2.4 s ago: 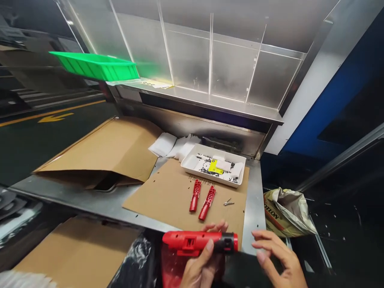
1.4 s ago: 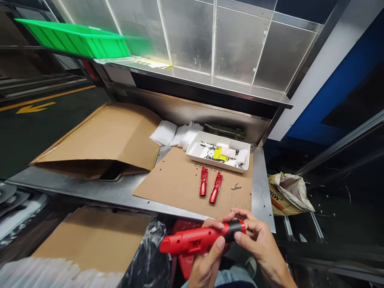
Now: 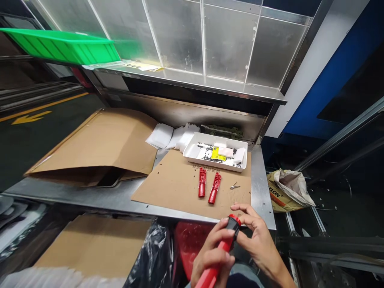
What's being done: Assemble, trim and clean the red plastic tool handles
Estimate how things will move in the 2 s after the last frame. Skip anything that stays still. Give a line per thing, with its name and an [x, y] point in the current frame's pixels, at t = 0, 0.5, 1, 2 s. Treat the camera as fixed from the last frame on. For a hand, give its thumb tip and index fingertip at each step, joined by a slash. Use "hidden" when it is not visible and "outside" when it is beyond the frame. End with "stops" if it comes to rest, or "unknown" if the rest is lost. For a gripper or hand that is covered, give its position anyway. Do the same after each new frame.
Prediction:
red and black tool handle: [221, 251] [195, 241] [208, 237] [191, 211]
left hand: [229, 256]/[230, 263] [202, 238]/[198, 236] [212, 237]/[209, 225] [194, 225]/[186, 211]
right hand: [232, 231]/[229, 232] [232, 242]/[227, 237] [225, 247]/[224, 240] [236, 178]/[238, 181]

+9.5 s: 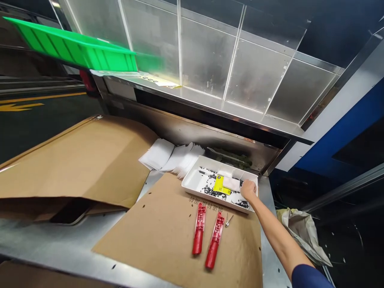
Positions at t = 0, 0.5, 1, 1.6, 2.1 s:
white sponge block: [250, 181] [254, 180] [248, 269] outside outside
right hand: [237, 186]/[241, 183] [251, 174]/[248, 175] outside outside outside

